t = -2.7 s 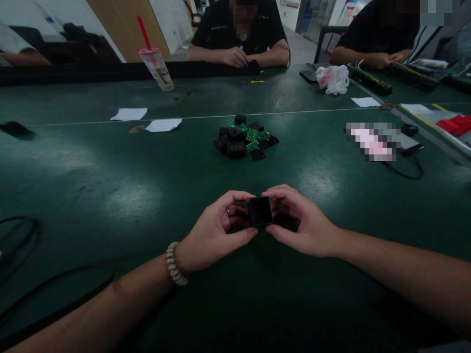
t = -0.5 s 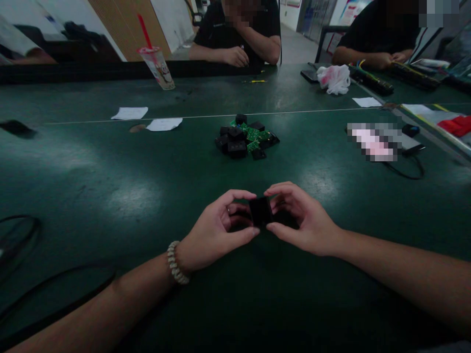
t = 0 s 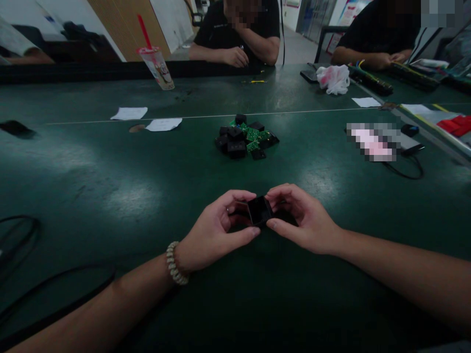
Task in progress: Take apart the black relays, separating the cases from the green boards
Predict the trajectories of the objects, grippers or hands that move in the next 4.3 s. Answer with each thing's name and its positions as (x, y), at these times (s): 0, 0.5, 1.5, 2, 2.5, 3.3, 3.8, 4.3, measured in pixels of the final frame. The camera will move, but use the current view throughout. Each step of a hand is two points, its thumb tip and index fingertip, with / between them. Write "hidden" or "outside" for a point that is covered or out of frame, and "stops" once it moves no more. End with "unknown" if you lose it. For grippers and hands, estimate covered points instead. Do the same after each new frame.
right hand: (267, 227)/(268, 201) (268, 227)/(264, 208) (268, 240)/(267, 209) (269, 231)/(271, 206) (270, 226)/(267, 203) (272, 214)/(269, 204) stops

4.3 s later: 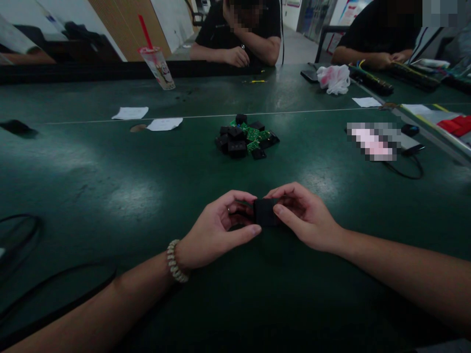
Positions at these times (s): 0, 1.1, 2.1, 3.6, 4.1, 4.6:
black open relay case: (266, 213) (262, 209) (256, 215) (259, 215) (262, 216) (261, 211)
left hand: (263, 231)/(258, 203) (257, 218)/(258, 202) (249, 205)/(256, 202) (255, 213)/(252, 204) (259, 218)/(255, 202) (259, 233)/(254, 198)
right hand: (273, 211)/(272, 200) (266, 238)/(265, 200) (270, 225)/(267, 209) (268, 233)/(262, 205) (266, 238)/(261, 210) (270, 226)/(272, 205)

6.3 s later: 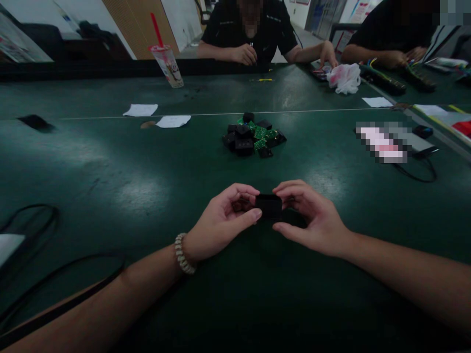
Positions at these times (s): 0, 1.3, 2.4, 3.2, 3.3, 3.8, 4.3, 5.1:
black open relay case: (269, 207) (269, 208) (270, 210) (270, 213) (270, 215) (272, 217) (272, 224) (268, 228)
left hand: (263, 215)/(260, 198) (263, 216)/(259, 200) (263, 227)/(265, 195) (267, 237)/(267, 196) (266, 237)/(268, 198) (266, 228)/(268, 205) (268, 250)/(269, 210) (265, 244)/(266, 217)
right hand: (275, 229)/(278, 198) (274, 226)/(275, 197) (282, 221)/(271, 201) (286, 217)/(276, 214) (286, 218)/(277, 213) (286, 218)/(275, 211) (280, 218)/(273, 204) (263, 160)/(257, 144)

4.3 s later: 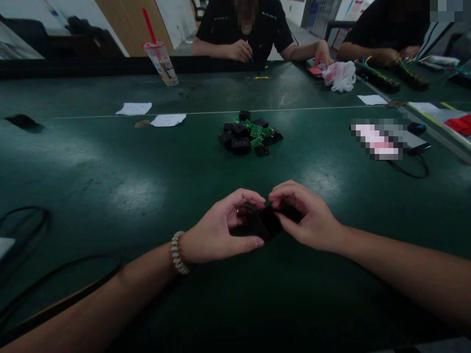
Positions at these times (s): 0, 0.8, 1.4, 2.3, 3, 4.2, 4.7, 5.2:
black open relay case: (268, 222) (264, 225) (264, 224) (266, 223) (265, 223) (262, 214) stops
flat black relay cover: (262, 151) (264, 152) (266, 153) (267, 153) (266, 155) (266, 157) (264, 174) (276, 199)
left hand: (264, 248)/(265, 207) (261, 242)/(262, 215) (263, 240)/(262, 213) (263, 239)/(264, 213) (262, 239)/(263, 213) (263, 234)/(261, 203) stops
right hand: (277, 215)/(269, 202) (259, 159)/(253, 143) (263, 156)/(257, 151) (265, 155)/(256, 151) (266, 154)/(257, 157) (266, 156)/(260, 156) (264, 169)/(262, 170) (281, 196)/(278, 192)

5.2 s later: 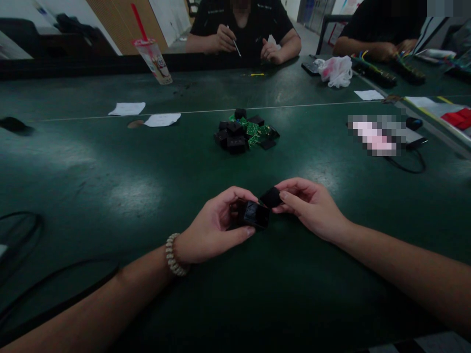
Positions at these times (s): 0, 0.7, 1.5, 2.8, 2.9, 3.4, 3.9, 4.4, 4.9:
flat black relay cover: (272, 198) (279, 203) (280, 196) (262, 148) (262, 148) (266, 146) stops
right hand: (277, 196)/(274, 191) (281, 216)/(280, 188) (282, 212)/(279, 181) (273, 158)/(268, 154) (271, 151)/(266, 146) (261, 146)/(258, 146) (264, 144)/(255, 146) (263, 147)/(258, 144) (262, 147)/(261, 141)

